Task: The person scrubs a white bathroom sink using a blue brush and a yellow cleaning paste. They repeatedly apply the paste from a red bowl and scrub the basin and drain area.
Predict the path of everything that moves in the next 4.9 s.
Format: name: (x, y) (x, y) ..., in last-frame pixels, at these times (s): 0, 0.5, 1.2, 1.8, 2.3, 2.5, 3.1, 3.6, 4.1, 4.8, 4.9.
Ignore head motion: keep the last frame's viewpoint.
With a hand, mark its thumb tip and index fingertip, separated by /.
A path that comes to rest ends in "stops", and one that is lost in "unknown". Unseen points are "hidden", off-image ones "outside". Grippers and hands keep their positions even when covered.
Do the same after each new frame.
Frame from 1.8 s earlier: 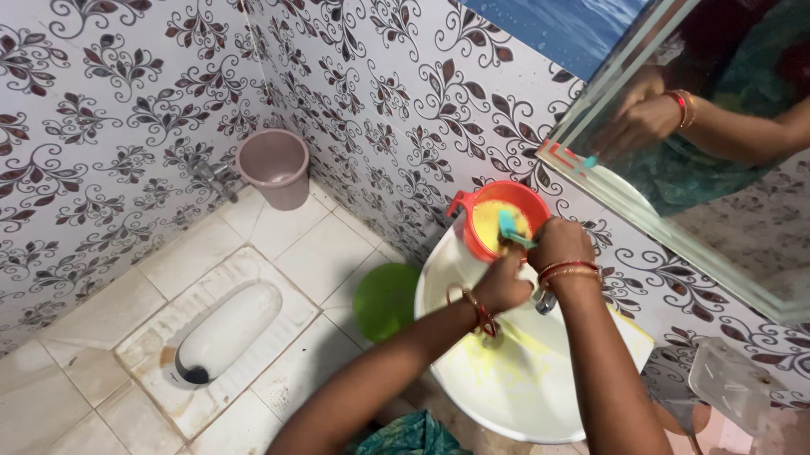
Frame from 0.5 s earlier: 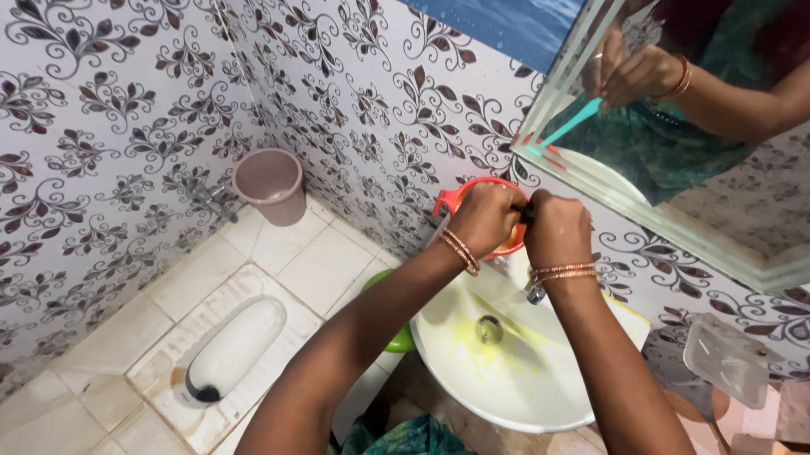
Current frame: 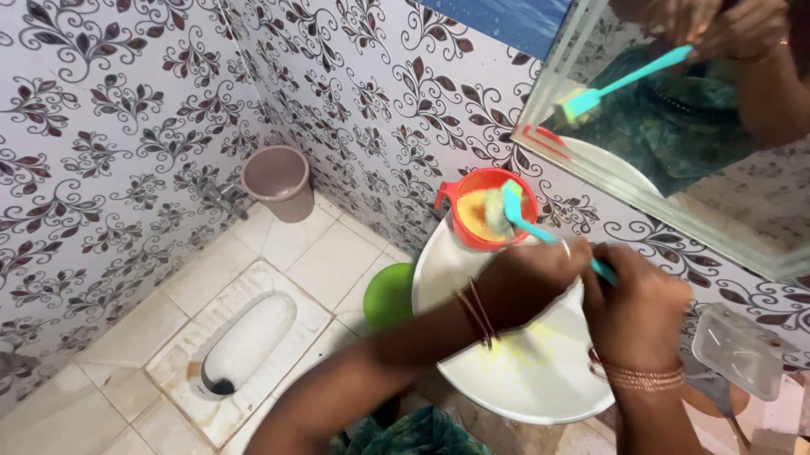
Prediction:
turquoise long-handled scrub brush: (544, 235) (482, 303) (478, 285) (480, 294) (586, 375) (590, 393) (455, 326) (471, 356) (471, 350) (468, 344) (469, 353)
left hand: (570, 269)/(578, 254) (518, 384)/(507, 324) (502, 348)/(490, 308) (492, 359)/(484, 307) (573, 442)/(588, 395) outside/(589, 402) (498, 378)/(508, 328) (504, 415)/(524, 364) (492, 396)/(507, 357) (480, 389)/(496, 352) (475, 403)/(494, 363)
right hand: (583, 266)/(594, 258) (517, 335)/(507, 314) (494, 313)/(485, 295) (498, 321)/(490, 307) (592, 400)/(587, 393) (607, 421)/(600, 412) (500, 343)/(491, 345) (509, 387)/(512, 374) (508, 377)/(509, 369) (499, 367)/(500, 363) (495, 377)/(494, 370)

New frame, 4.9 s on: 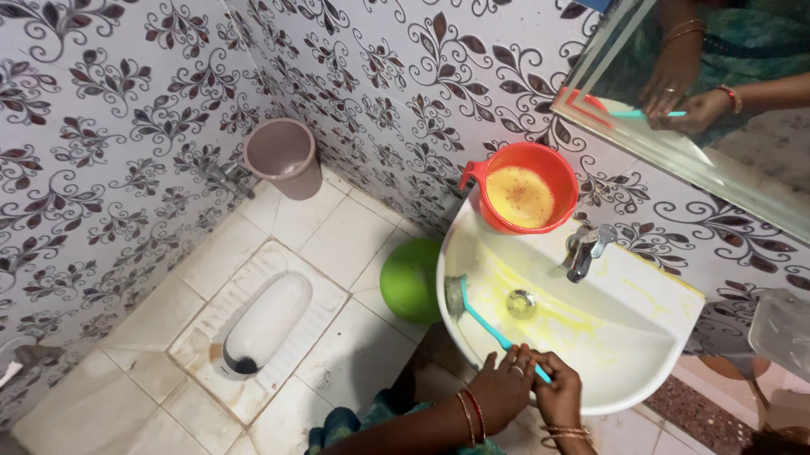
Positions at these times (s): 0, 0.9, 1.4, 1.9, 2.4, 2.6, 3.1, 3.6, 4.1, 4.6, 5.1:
turquoise long-handled scrub brush: (499, 337) (485, 292) (503, 353) (507, 318) (525, 361) (497, 316) (566, 380) (608, 381) (574, 359) (515, 334) (541, 353)
left hand: (509, 390)/(527, 349) (492, 348)/(503, 314) (513, 415)/(534, 376) (535, 384)/(545, 338) (551, 426)/(564, 363) (520, 383)/(528, 331) (585, 417)/(585, 379) (614, 388)/(610, 377) (570, 372)/(566, 361) (547, 354)/(543, 344) (555, 371)/(550, 357)
right hand: (527, 360)/(526, 353) (500, 313)/(498, 313) (544, 391)/(537, 370) (545, 352)/(542, 341) (578, 391)/(565, 367) (543, 350)/(532, 333) (599, 394)/(590, 383) (610, 385)/(618, 383) (575, 368)/(576, 361) (555, 362)/(551, 352) (560, 373)/(561, 353)

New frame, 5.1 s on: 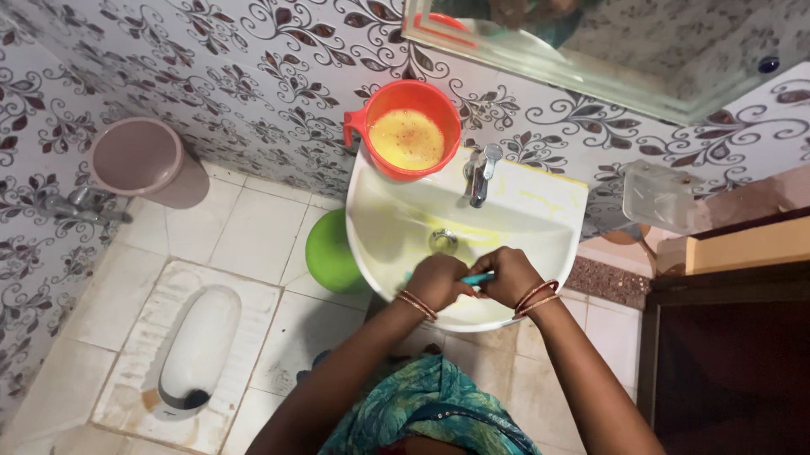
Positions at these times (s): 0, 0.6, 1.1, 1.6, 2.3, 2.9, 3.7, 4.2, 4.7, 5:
turquoise long-handled scrub brush: (456, 279) (494, 276) (517, 270) (474, 265) (522, 281) (534, 275) (528, 271) (546, 251) (562, 233) (503, 241)
left hand: (472, 291)/(465, 280) (468, 298)/(471, 282) (493, 287)/(492, 275) (472, 299)/(476, 271) (488, 301)/(514, 273) (504, 287)/(528, 259) (515, 300)/(523, 257) (574, 237)/(576, 215) (575, 268)/(568, 213) (531, 279)/(517, 225)
right hand: (475, 291)/(473, 273) (468, 296)/(472, 281) (486, 295)/(489, 279) (464, 306)/(464, 295) (491, 312)/(496, 293) (502, 296)/(506, 275) (509, 295)/(508, 282) (571, 236)/(565, 237) (578, 249)/(566, 237) (532, 257)/(519, 238)

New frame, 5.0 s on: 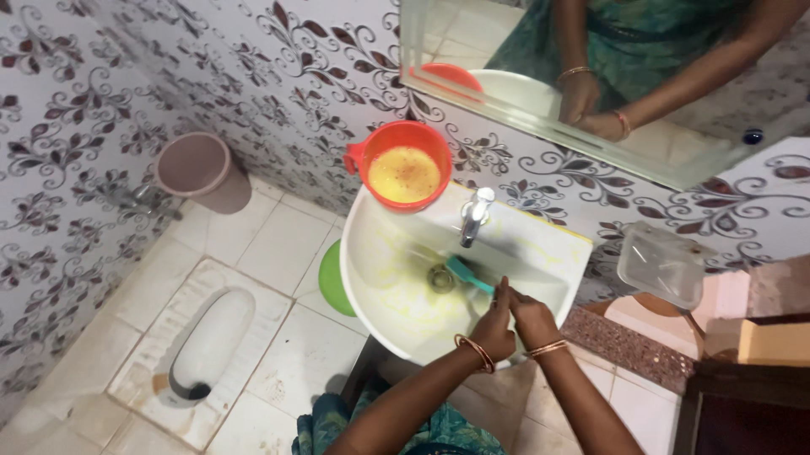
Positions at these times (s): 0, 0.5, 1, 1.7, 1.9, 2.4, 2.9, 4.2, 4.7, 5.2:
turquoise long-handled scrub brush: (485, 287) (460, 284) (428, 322) (419, 309) (397, 275) (410, 311) (414, 312) (393, 307) (448, 320) (474, 299)
left hand: (508, 331)/(498, 273) (461, 333)/(464, 287) (457, 350)/(461, 309) (450, 342)/(454, 300) (432, 303)/(430, 277) (425, 322)/(432, 307) (416, 318)/(420, 306) (392, 307)/(407, 295) (422, 313)/(428, 306) (455, 337)/(470, 309)
right hand: (514, 308)/(503, 286) (486, 300)/(465, 287) (469, 336)/(468, 325) (464, 317)/(457, 307) (429, 298)/(430, 289) (430, 321)/(430, 309) (416, 323)/(418, 306) (388, 304)/(394, 297) (418, 312)/(423, 307) (464, 338)/(469, 324)

